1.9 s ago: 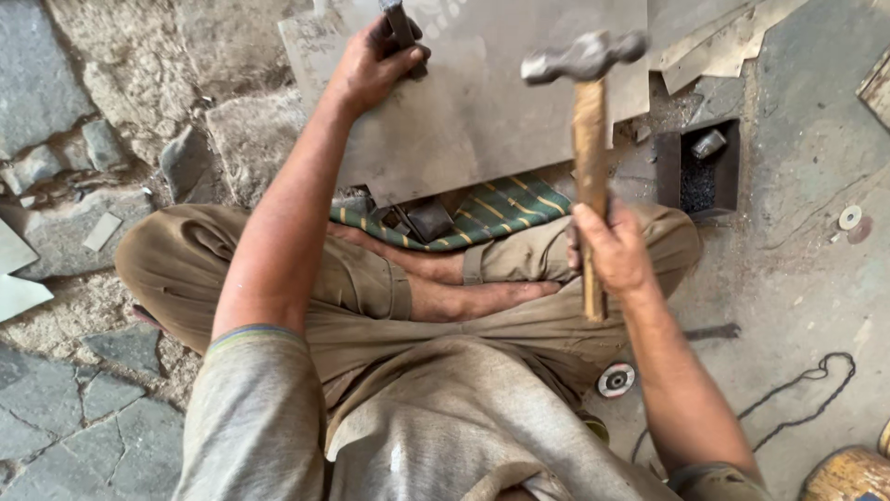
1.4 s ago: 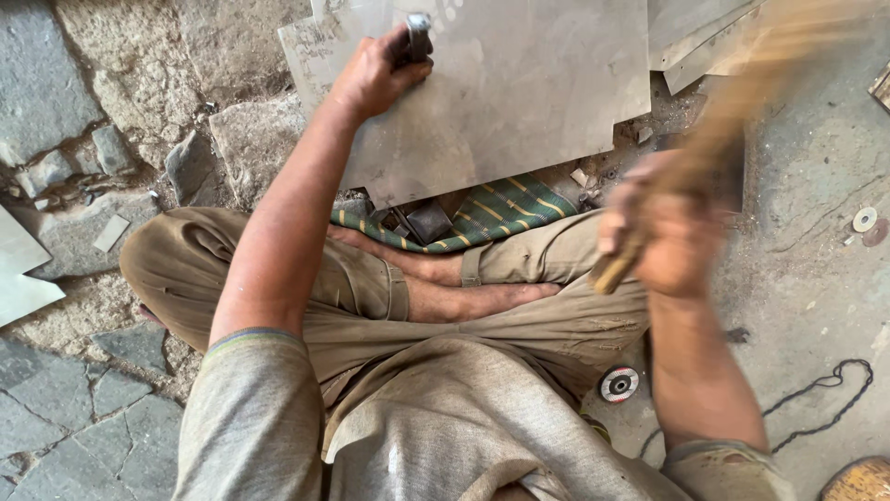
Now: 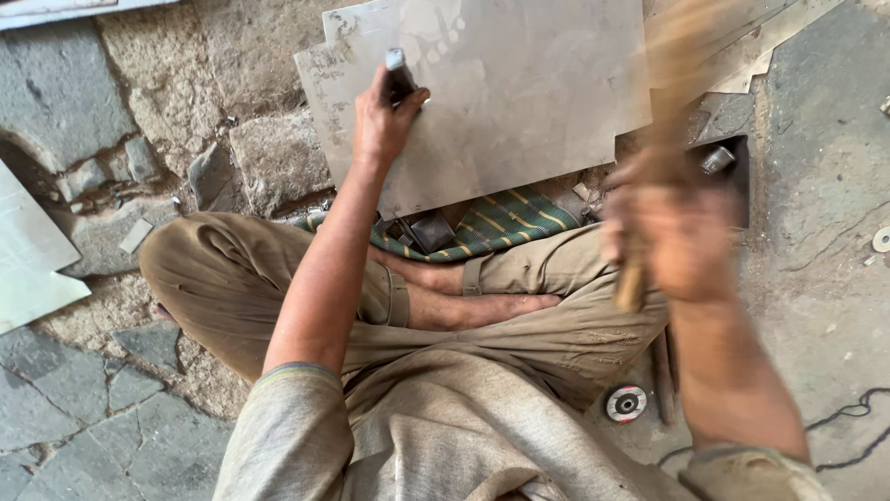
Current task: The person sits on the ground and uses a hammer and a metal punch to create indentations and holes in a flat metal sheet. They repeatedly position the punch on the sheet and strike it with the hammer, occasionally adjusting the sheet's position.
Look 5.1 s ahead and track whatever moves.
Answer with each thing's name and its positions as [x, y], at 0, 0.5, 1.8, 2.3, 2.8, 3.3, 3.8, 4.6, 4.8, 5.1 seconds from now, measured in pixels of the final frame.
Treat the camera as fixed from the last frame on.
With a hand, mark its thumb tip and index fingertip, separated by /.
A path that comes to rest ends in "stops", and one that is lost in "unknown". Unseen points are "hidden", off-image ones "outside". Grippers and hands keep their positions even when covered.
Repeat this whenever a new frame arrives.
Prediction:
ball-peen hammer with wooden handle: [667, 125] [544, 122] [509, 139] [548, 192] [543, 186] [768, 130] [590, 164] [624, 130] [541, 130] [570, 157]
dark steel punch: [399, 77] [382, 95] [392, 88] [382, 88] [386, 92] [418, 61] [394, 76] [414, 95] [428, 90] [378, 60]
left hand: [425, 92]/[403, 78] [407, 96]/[389, 85] [412, 94]/[396, 78] [404, 95]/[385, 88] [408, 96]/[389, 88] [440, 85]/[417, 65] [409, 78]/[391, 69] [437, 100]/[412, 91] [443, 97]/[421, 85] [399, 64]/[381, 50]
right hand: [659, 193]/[629, 195] [555, 191]/[557, 190] [531, 198]/[540, 199] [556, 235]/[546, 242] [549, 228]/[542, 236] [591, 174]/[586, 177] [593, 202]/[578, 220] [601, 222]/[579, 209] [536, 187]/[555, 170] [572, 211]/[563, 209]

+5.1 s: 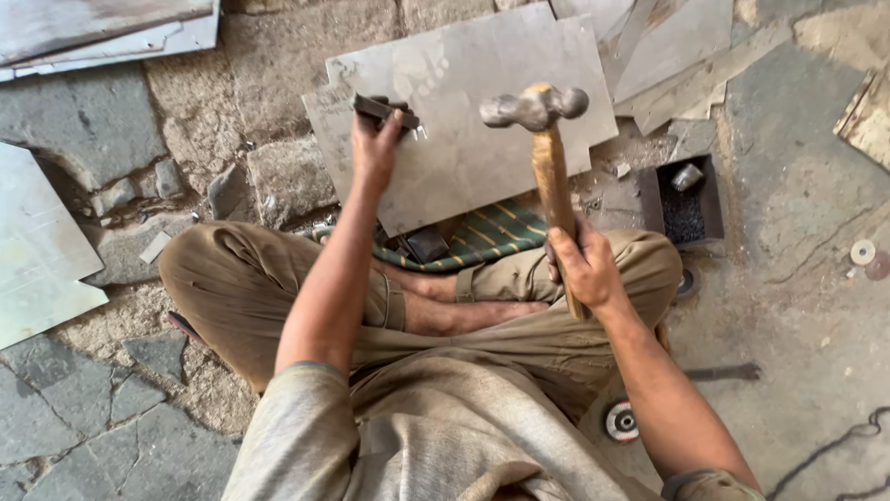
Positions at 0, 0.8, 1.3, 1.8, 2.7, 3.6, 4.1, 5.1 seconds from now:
ball-peen hammer with wooden handle: [552, 184] [571, 182] [517, 161] [593, 189] [658, 273] [660, 286] [659, 289] [651, 293]
dark steel punch: [384, 110] [412, 120] [415, 116] [419, 106] [476, 207] [328, 168] [328, 81] [436, 113]
flat metal sheet with notched corners: [459, 117] [459, 117] [459, 117] [459, 117] [459, 117] [375, 87] [437, 107] [443, 126]
left hand: [401, 113]/[387, 102] [427, 133]/[422, 117] [425, 127]/[419, 110] [432, 122]/[424, 106] [470, 216]/[467, 181] [350, 177]/[328, 188] [358, 86]/[351, 89] [439, 118]/[435, 103]
right hand: [556, 231]/[550, 231] [585, 227]/[569, 231] [535, 201]/[541, 205] [594, 246]/[575, 246] [653, 300]/[633, 310] [654, 302]/[634, 313] [656, 304]/[636, 316] [642, 314]/[634, 323]

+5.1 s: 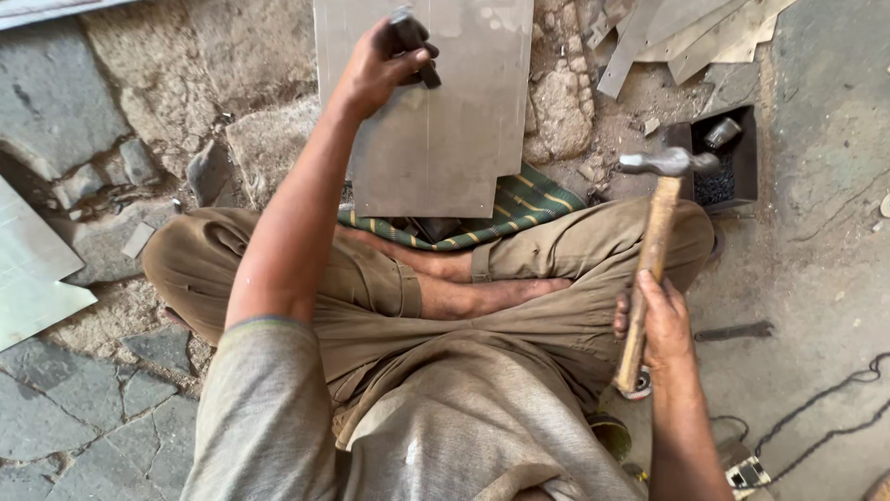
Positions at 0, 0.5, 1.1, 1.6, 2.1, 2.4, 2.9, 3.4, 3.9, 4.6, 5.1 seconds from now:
ball-peen hammer with wooden handle: [654, 250] [586, 241] [569, 219] [558, 213] [800, 224] [558, 101] [580, 169] [605, 120] [596, 127] [542, 101] [558, 171]
dark steel punch: [414, 46] [425, 57] [429, 56] [433, 54] [442, 53] [436, 51] [427, 52] [447, 53] [419, 43] [417, 39] [411, 38]
left hand: [418, 52]/[413, 33] [433, 62]/[433, 51] [436, 67]/[435, 57] [439, 71]/[437, 58] [447, 75]/[442, 56] [442, 70]/[438, 47] [434, 68]/[433, 50] [446, 73]/[441, 51] [431, 55]/[427, 39] [426, 52]/[425, 37] [420, 48]/[419, 32]
right hand: [643, 273]/[633, 282] [583, 271]/[575, 279] [567, 254]/[560, 264] [559, 242]/[550, 253] [705, 199]/[667, 188] [577, 141]/[569, 160] [591, 216]/[567, 225] [561, 164]/[558, 152] [606, 184]/[577, 196] [560, 150]/[550, 169] [572, 209]/[555, 223]

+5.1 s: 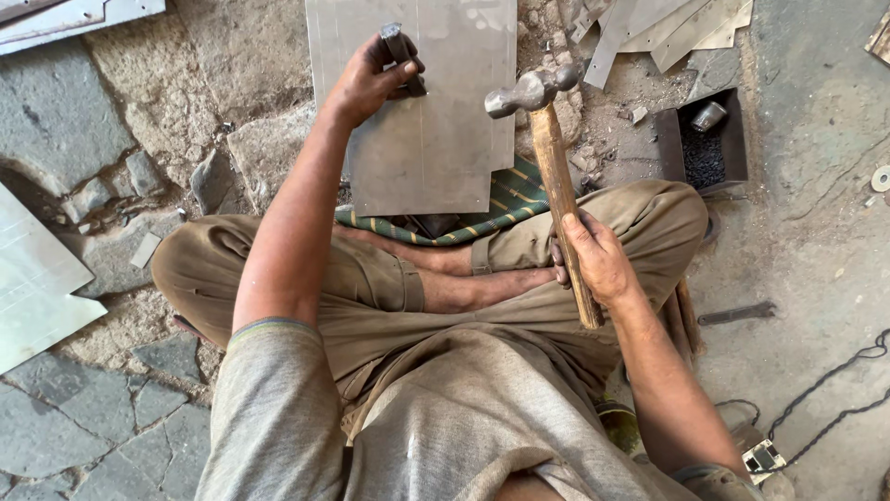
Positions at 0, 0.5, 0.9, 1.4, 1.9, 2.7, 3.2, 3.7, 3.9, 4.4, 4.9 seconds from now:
ball-peen hammer with wooden handle: [555, 181] [569, 159] [824, 260] [591, 140] [608, 126] [587, 151] [541, 177] [742, 117] [573, 95] [549, 128] [743, 145]
dark steel punch: [403, 58] [411, 61] [420, 68] [401, 58] [417, 65] [353, 63] [355, 77] [372, 62] [393, 60] [361, 85] [381, 79]
left hand: [413, 67]/[411, 52] [421, 76]/[418, 60] [429, 88]/[424, 73] [410, 66]/[407, 51] [423, 80]/[419, 67] [375, 71]/[357, 46] [369, 83]/[346, 63] [392, 79]/[370, 60] [409, 80]/[387, 63] [379, 85]/[360, 72] [401, 89]/[386, 70]
right hand: [570, 217]/[554, 232] [585, 209]/[561, 220] [654, 198]/[621, 185] [602, 201]/[574, 216] [618, 206]/[581, 212] [591, 206]/[570, 216] [558, 220]/[541, 234] [675, 196]/[641, 187] [527, 144]/[532, 141] [560, 186]/[539, 196] [597, 209]/[572, 193]

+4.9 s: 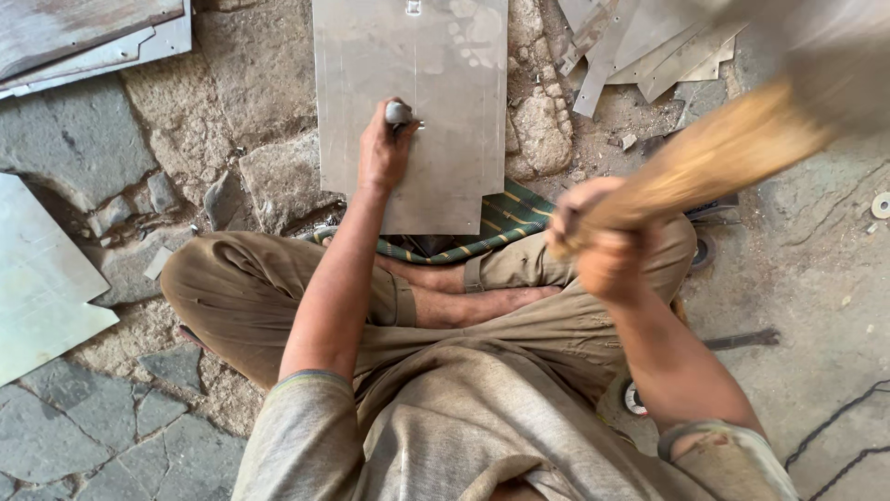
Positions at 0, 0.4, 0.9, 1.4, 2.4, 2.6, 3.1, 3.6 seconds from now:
ball-peen hammer with wooden handle: [716, 156] [555, 153] [576, 166] [552, 104] [705, 116] [524, 150] [697, 252] [696, 268]
dark steel punch: [398, 116] [375, 112] [384, 113] [418, 99] [397, 117] [419, 117] [359, 228] [342, 168]
flat metal sheet with notched corners: [412, 89] [412, 89] [412, 89] [412, 89] [412, 89] [412, 89] [412, 89] [394, 43]
left hand: [415, 124]/[402, 107] [389, 113]/[372, 102] [399, 118]/[380, 105] [428, 116]/[410, 93] [417, 119]/[404, 104] [429, 124]/[418, 105] [383, 224]/[385, 234] [380, 153]/[360, 151]
right hand: [581, 220]/[562, 208] [562, 212]/[547, 217] [574, 216]/[556, 230] [545, 169]/[547, 170] [633, 222]/[592, 204] [516, 185]/[525, 182] [681, 262]/[649, 278] [656, 248]/[624, 264]

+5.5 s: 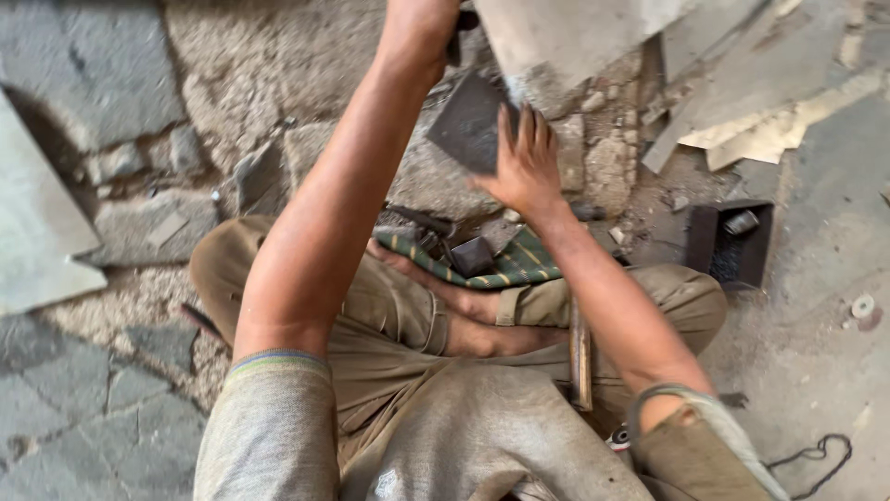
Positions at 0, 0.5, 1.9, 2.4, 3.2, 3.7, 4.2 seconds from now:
ball-peen hammer with wooden handle: [580, 320] [580, 320] [681, 276] outside [592, 322] [575, 315] [575, 315]
dark steel punch: [455, 39] [449, 30] [480, 81] [501, 104] [462, 42] [455, 202] [383, 25]
flat metal sheet with notched corners: [577, 21] [590, 35] [536, 93] [536, 93] [536, 93] [518, 83] [616, 36]
dark square steel block: [473, 125] [483, 123] hidden hidden hidden hidden [490, 137]
left hand: outside outside [498, 92]/[480, 72] [526, 112]/[507, 88] [484, 69]/[490, 64] [480, 189]/[472, 199] [452, 27]/[425, 30]
right hand: [456, 181]/[485, 111] [420, 173]/[467, 117] [612, 297]/[619, 282] [723, 300]/[693, 262] [571, 314]/[568, 318] [633, 88]/[671, 74] [757, 135]/[739, 119]

